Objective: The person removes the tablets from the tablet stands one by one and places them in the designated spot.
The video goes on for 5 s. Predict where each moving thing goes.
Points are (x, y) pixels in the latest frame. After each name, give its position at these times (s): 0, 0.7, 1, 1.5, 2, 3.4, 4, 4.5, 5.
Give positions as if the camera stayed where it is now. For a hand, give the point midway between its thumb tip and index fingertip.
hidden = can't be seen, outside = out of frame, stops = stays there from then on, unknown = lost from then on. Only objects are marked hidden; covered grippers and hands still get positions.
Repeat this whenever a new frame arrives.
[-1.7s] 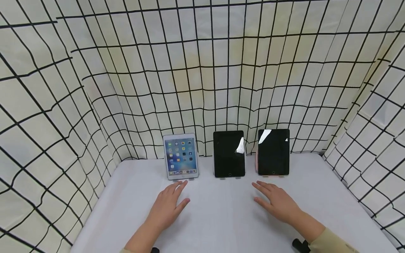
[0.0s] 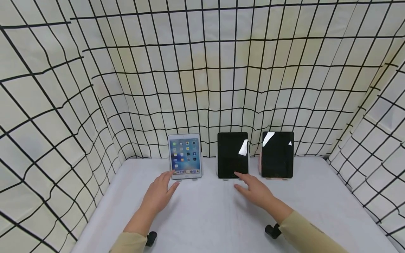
left hand: (169, 176) (165, 173) (163, 172) (161, 169) (161, 165) (165, 157) (163, 158) stops
right hand: (226, 179) (218, 174) (215, 171) (209, 167) (202, 164) (192, 155) stops

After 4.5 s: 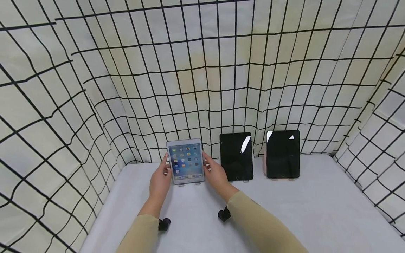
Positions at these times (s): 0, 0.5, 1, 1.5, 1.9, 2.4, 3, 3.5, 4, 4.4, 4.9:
white tablet with lit screen: (186, 161) (186, 162) (187, 163) (189, 166) (190, 169) (191, 175) (192, 179) (193, 184) (193, 192) (191, 199) (188, 207)
left hand: (162, 160) (161, 160) (162, 161) (163, 163) (164, 165) (165, 171) (166, 175) (166, 180) (166, 187) (165, 193) (163, 201)
right hand: (195, 159) (195, 157) (196, 158) (198, 160) (200, 163) (201, 168) (202, 171) (202, 176) (201, 183) (200, 189) (198, 198)

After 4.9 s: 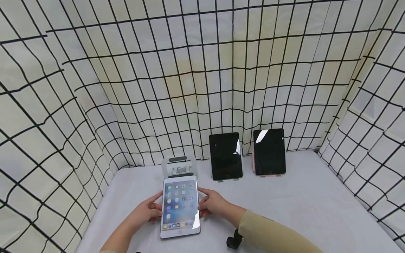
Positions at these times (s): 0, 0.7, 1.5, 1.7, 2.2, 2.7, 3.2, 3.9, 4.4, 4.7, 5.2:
white tablet with lit screen: (180, 206) (176, 217) stops
left hand: (156, 202) (152, 213) (154, 210) (154, 210) (154, 211) (154, 211) (153, 210) (163, 201) (171, 199) (176, 196) (182, 193)
right hand: (190, 197) (187, 207) (187, 206) (188, 207) (187, 207) (188, 207) (191, 205) (202, 202) (214, 200) (223, 195) (238, 187)

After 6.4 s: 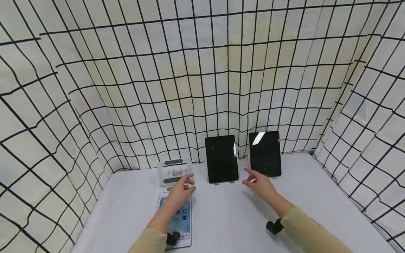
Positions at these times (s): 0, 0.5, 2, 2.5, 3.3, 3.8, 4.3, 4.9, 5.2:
left hand: (187, 180) (192, 174) (200, 160) stops
right hand: (235, 175) (234, 169) (228, 158) stops

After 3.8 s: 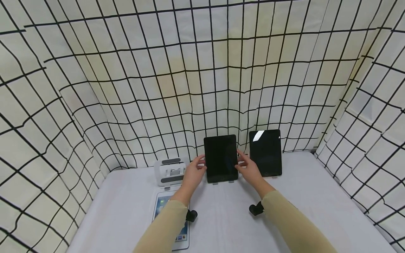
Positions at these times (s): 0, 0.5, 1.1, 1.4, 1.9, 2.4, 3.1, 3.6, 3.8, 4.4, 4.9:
black tablet: (221, 158) (221, 159) (221, 158) (221, 158) (221, 158) (221, 161) (219, 164) (219, 168) (219, 170) (220, 178) (223, 184)
left hand: (198, 159) (197, 157) (198, 158) (198, 158) (198, 157) (198, 158) (195, 163) (194, 167) (194, 169) (195, 176) (196, 181)
right hand: (228, 157) (228, 156) (229, 155) (229, 155) (229, 155) (230, 156) (228, 161) (227, 163) (228, 165) (229, 171) (231, 177)

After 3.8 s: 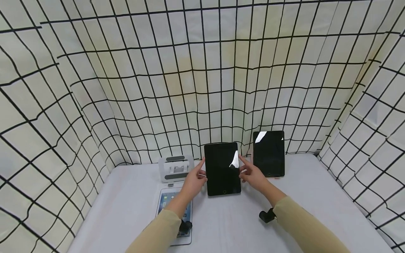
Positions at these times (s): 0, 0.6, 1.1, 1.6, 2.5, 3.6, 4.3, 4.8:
black tablet: (223, 169) (224, 176) (226, 183) (227, 192) (231, 205) (233, 209) stops
left hand: (198, 167) (199, 174) (200, 179) (201, 188) (204, 201) (206, 206) stops
right hand: (231, 165) (232, 170) (234, 176) (235, 185) (238, 198) (240, 201) (239, 201) (239, 204)

